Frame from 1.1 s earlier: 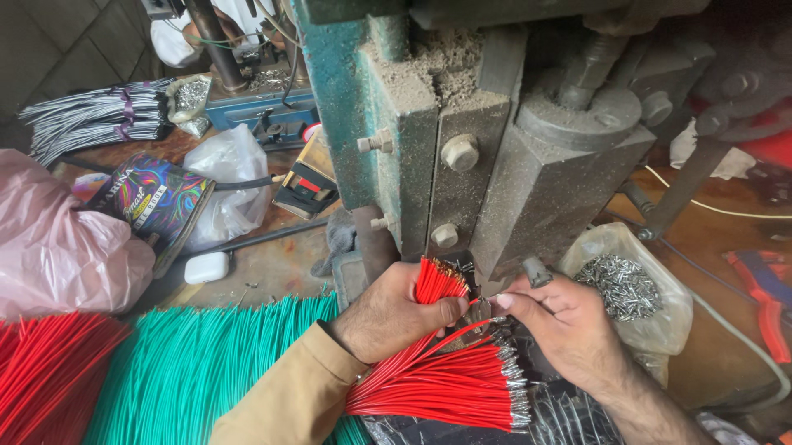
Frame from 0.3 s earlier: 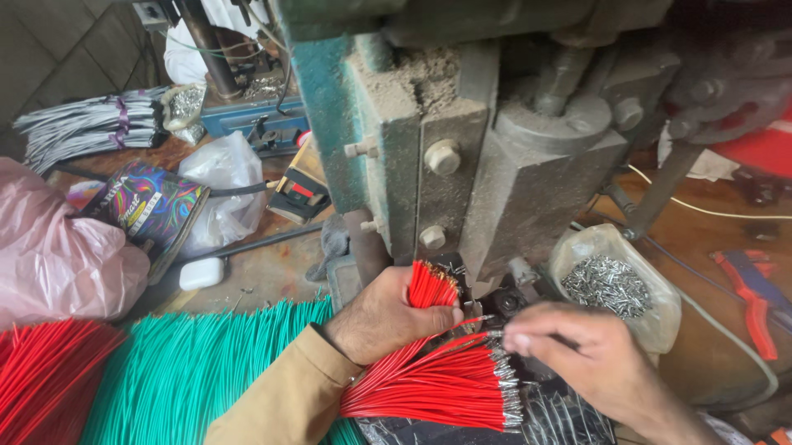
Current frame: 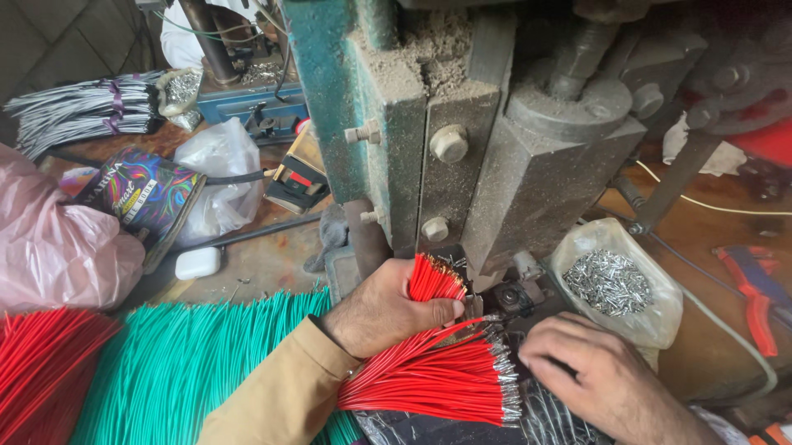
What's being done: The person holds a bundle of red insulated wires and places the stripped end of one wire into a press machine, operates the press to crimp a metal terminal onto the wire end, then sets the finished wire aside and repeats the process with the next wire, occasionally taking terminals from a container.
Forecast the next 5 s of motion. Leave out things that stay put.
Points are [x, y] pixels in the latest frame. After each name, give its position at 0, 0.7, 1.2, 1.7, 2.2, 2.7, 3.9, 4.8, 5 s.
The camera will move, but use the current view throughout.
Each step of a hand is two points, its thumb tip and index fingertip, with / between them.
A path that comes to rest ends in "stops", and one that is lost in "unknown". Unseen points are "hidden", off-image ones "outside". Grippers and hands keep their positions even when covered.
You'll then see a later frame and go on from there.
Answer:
handful of metal terminals: hidden hidden hidden [600, 289] [604, 294] [540, 353] [543, 364] stops
right hand: [530, 364]/[528, 352] [493, 300]/[487, 299] [489, 299]/[484, 295] [591, 297]/[589, 274] [602, 291]/[591, 282] [558, 370]/[552, 363] [488, 295]/[485, 299] [554, 350]/[551, 335] [552, 346]/[551, 332]

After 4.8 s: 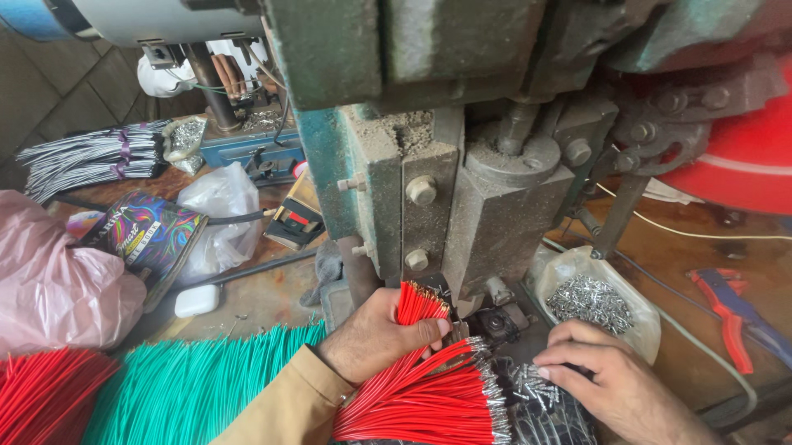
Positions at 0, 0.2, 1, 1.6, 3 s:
small metal terminal: hidden hidden hidden [524, 351] [463, 323]
right hand: [543, 376]/[539, 361] [541, 371]/[540, 358] [541, 349]/[538, 331] [540, 348]/[536, 334] [476, 326]/[471, 325]

